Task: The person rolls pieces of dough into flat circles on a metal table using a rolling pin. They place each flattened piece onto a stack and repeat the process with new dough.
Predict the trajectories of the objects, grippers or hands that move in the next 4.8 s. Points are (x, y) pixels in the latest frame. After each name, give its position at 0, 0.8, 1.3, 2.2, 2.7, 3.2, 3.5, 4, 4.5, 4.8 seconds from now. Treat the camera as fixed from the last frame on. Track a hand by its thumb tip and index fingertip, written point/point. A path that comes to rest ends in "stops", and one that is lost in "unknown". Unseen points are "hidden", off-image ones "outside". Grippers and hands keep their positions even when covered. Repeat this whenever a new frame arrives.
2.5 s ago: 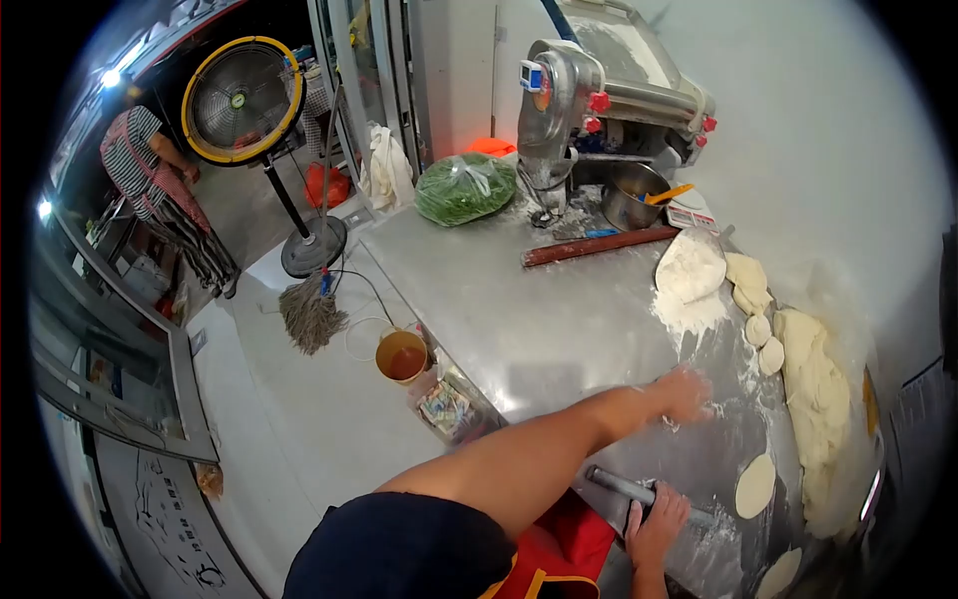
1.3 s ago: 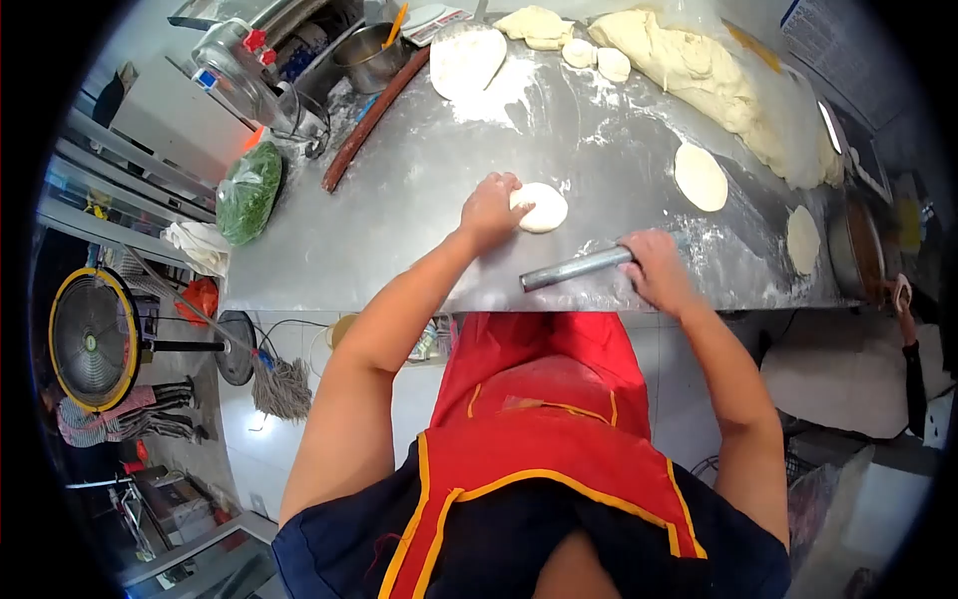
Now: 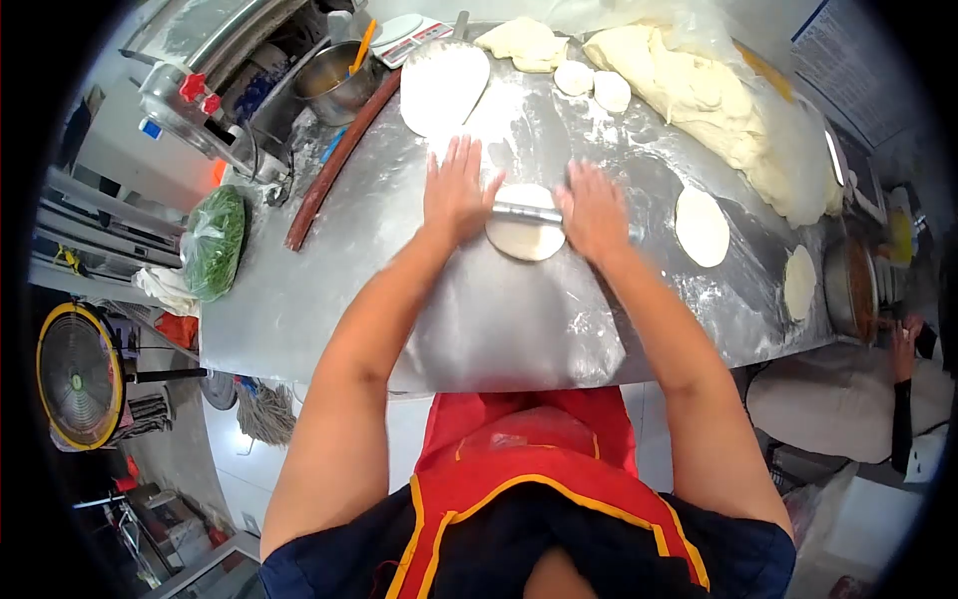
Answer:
metal rolling pin: (548, 217) (581, 326) (578, 277) (583, 330) (581, 326) (581, 324) (562, 273) (558, 266) (563, 276) (595, 335)
round piece of dough: (525, 223) (529, 244) (546, 268) (530, 282) (529, 282) (513, 281) (524, 265) (515, 279) (513, 292) (548, 279)
left hand: (495, 175)/(473, 140) (519, 230)/(503, 208) (550, 255)/(538, 244) (519, 255)/(512, 254) (509, 255)/(502, 255) (497, 257)/(490, 253) (528, 255)/(513, 242) (525, 248)/(509, 243) (518, 269)/(503, 258) (572, 264)/(566, 245)
right hand: (559, 195)/(576, 165) (611, 333)/(606, 310) (555, 228)/(572, 207) (567, 307)/(581, 271) (565, 307)/(578, 272) (560, 303)/(572, 269) (530, 227)/(544, 202) (520, 221)/(536, 188) (523, 243)/(537, 204) (574, 367)/(578, 320)

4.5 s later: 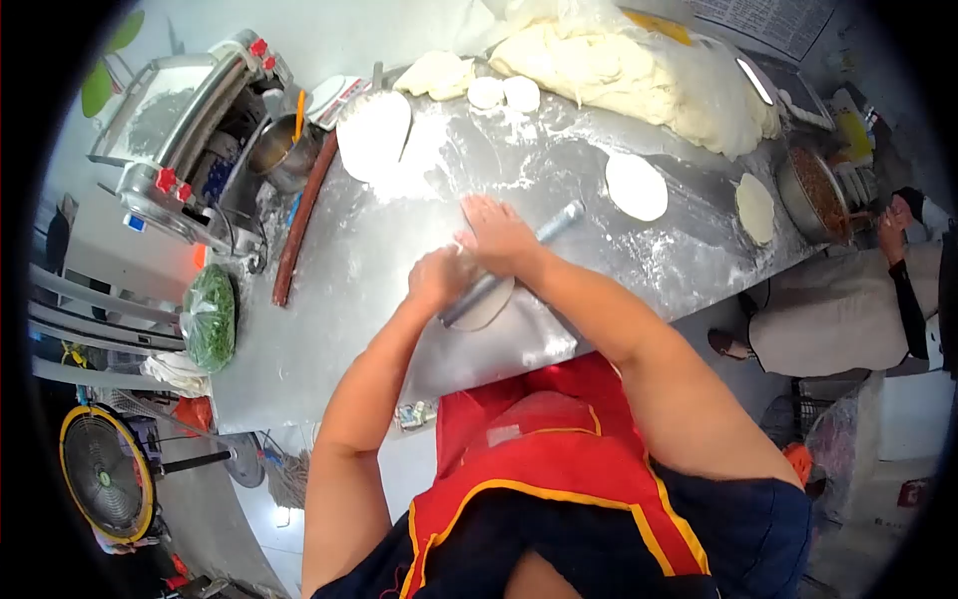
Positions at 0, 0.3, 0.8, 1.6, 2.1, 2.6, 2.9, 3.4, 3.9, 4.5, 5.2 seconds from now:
metal rolling pin: (513, 265) (554, 307) (558, 305) (558, 309) (559, 307) (548, 313) (501, 300) (488, 215) (492, 249) (530, 300) (540, 303)
round piece of dough: (476, 294) (506, 274) (615, 192) stops
round piece of dough: (486, 93) (486, 93) (492, 91) (483, 235) (485, 256) (487, 276) (481, 290) (475, 241) (469, 239) (481, 242) (516, 161)
left hand: (472, 270)/(457, 265) (518, 252)/(511, 239) (491, 91)/(484, 77) (483, 230)/(481, 228) (504, 226)/(492, 197) (477, 272)/(469, 256) (453, 317)/(427, 288) (431, 184)/(405, 159) (454, 268)/(422, 234) (479, 216)/(463, 215) (533, 182)/(528, 159)
right hand: (469, 246)/(473, 210) (544, 341)/(534, 297) (543, 344)/(537, 303) (546, 344)/(542, 303) (546, 343)/(541, 302) (571, 311)/(560, 294) (527, 298)/(526, 265) (496, 168)/(503, 138) (514, 247)/(515, 208) (564, 310)/(562, 289) (568, 316)/(567, 288)

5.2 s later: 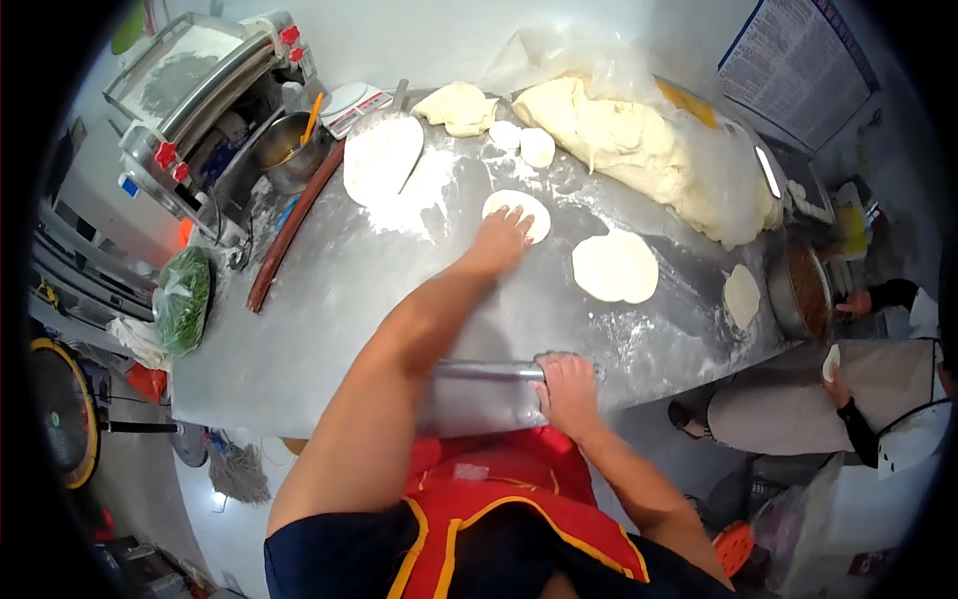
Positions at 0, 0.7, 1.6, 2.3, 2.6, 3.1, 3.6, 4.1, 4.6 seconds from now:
metal rolling pin: (512, 370) (495, 373) (490, 353) (490, 348) (491, 352) (493, 353) (491, 347) (494, 342) (515, 368)
round piece of dough: (516, 217) (455, 347) (441, 335) (444, 335) (441, 338) (437, 344) (433, 343) (443, 335) (441, 331)
left hand: (529, 243)/(529, 218) (437, 334)/(425, 315) (444, 327)/(429, 304) (440, 340)/(434, 326) (440, 322)/(432, 313) (441, 325)/(434, 307) (429, 321)/(424, 316) (442, 321)/(427, 301) (429, 314)/(415, 300)
right hand: (537, 388)/(541, 362) (481, 350)/(492, 321) (464, 331)/(471, 301) (459, 317)/(468, 287) (461, 333)/(466, 301) (461, 329)/(467, 301) (459, 331)/(462, 300) (466, 332)/(471, 297) (520, 388)/(513, 355)

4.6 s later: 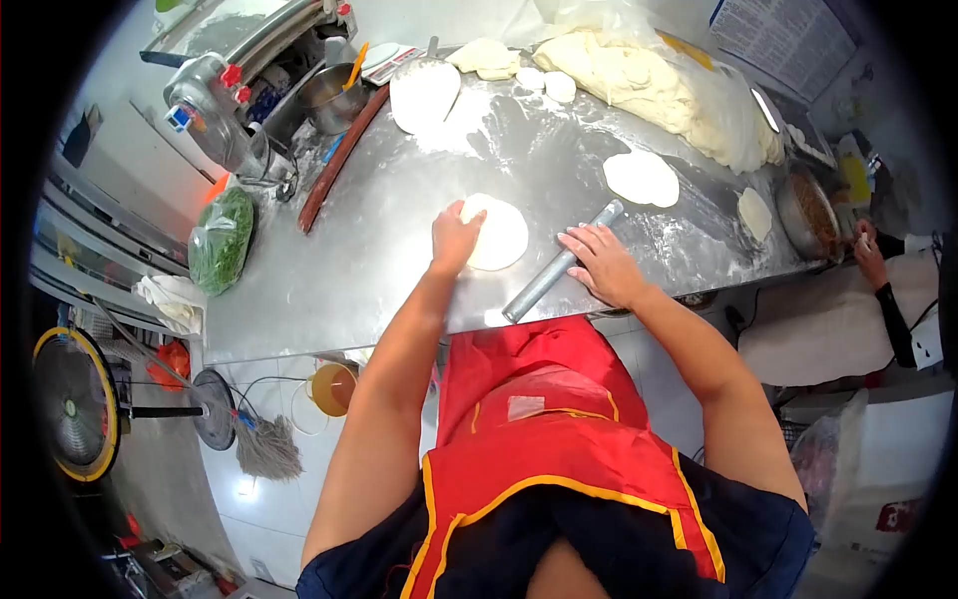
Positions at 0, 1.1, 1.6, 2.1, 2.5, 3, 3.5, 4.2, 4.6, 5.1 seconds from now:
metal rolling pin: (564, 262) (557, 255) (553, 258) (583, 243) (565, 224) (545, 157) (555, 200) (550, 194) (544, 201) (548, 209)
round piece of dough: (493, 232) (482, 252) (487, 250) (539, 218) (540, 221) (538, 194) (546, 225) (539, 213) (538, 216) (540, 222)
left hand: (483, 214)/(467, 207) (479, 222)/(471, 215) (482, 214)/(476, 208) (524, 201)/(508, 196) (523, 224)/(504, 192) (512, 118)/(494, 94) (542, 209)/(536, 171) (557, 193)/(548, 203) (547, 204)/(541, 211) (534, 204)/(528, 216)
right hand: (574, 272)/(566, 238) (664, 165)/(667, 147) (585, 237)/(571, 219) (621, 232)/(614, 213) (603, 220)/(603, 194) (569, 124)/(576, 102) (581, 186)/(584, 163) (577, 181)/(580, 158) (589, 217)/(595, 210) (585, 227)/(599, 218)

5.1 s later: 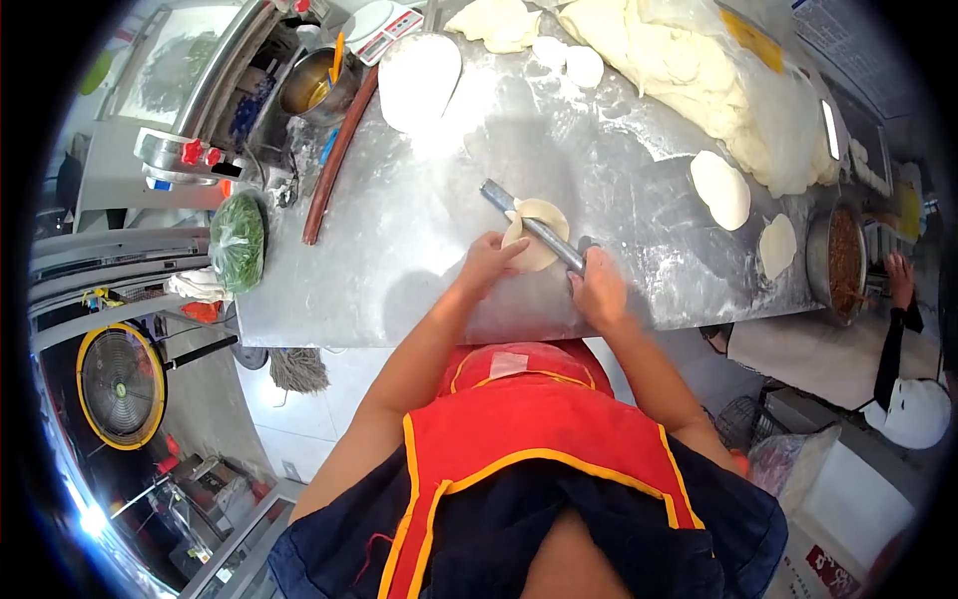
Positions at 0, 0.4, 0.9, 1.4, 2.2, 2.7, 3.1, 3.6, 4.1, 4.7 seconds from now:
metal rolling pin: (542, 232) (578, 235) (603, 308) (575, 259) (557, 272) (560, 284) (557, 273) (549, 216) (540, 251) (560, 295)
round piece of dough: (536, 234) (515, 237) (557, 203) (694, 185) stops
round piece of dough: (584, 66) (584, 66) (584, 66) (587, 64) (570, 170) (559, 205) (550, 235) (538, 224) (540, 211) (569, 210)
left hand: (521, 240)/(517, 246) (491, 235)/(494, 240) (574, 191)/(571, 187) (605, 66)/(593, 53) (566, 173)/(577, 154) (584, 206)/(585, 175) (543, 222)/(546, 199) (521, 189)/(507, 153) (511, 258)/(497, 217) (584, 191)/(572, 183)
right hand: (570, 267)/(588, 257) (589, 258)/(581, 280) (619, 339)/(638, 338) (603, 289)/(620, 275) (601, 288)/(608, 276) (586, 295)/(597, 269) (591, 288)/(591, 265) (584, 192)/(602, 166) (573, 263)/(582, 232) (595, 308)/(597, 290)

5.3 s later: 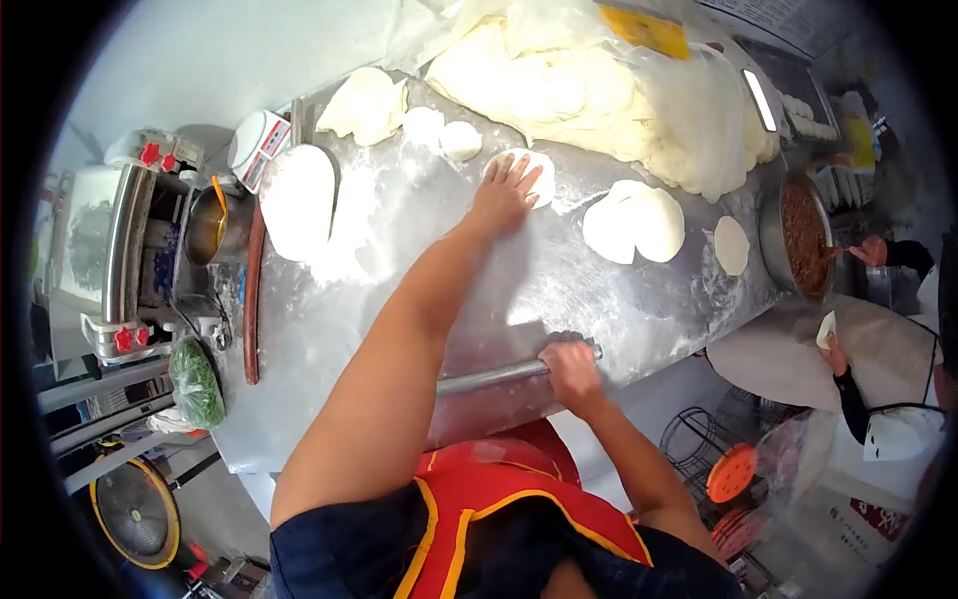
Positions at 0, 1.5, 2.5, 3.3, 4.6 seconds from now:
metal rolling pin: (516, 370) (479, 334) (478, 336) (514, 377) (486, 370)
round piece of dough: (521, 178) (461, 309) (454, 313) (606, 226) (606, 226)
round piece of dough: (461, 141) (461, 141) (461, 141) (461, 135) (461, 342)
left hand: (533, 199)/(537, 170) (446, 315)/(439, 312) (440, 325)/(434, 313) (479, 141)/(477, 126) (453, 343)/(444, 323)
right hand: (548, 370)/(544, 357) (463, 298)/(475, 267) (455, 302)/(468, 263) (488, 399)/(487, 367) (505, 381)/(499, 362)

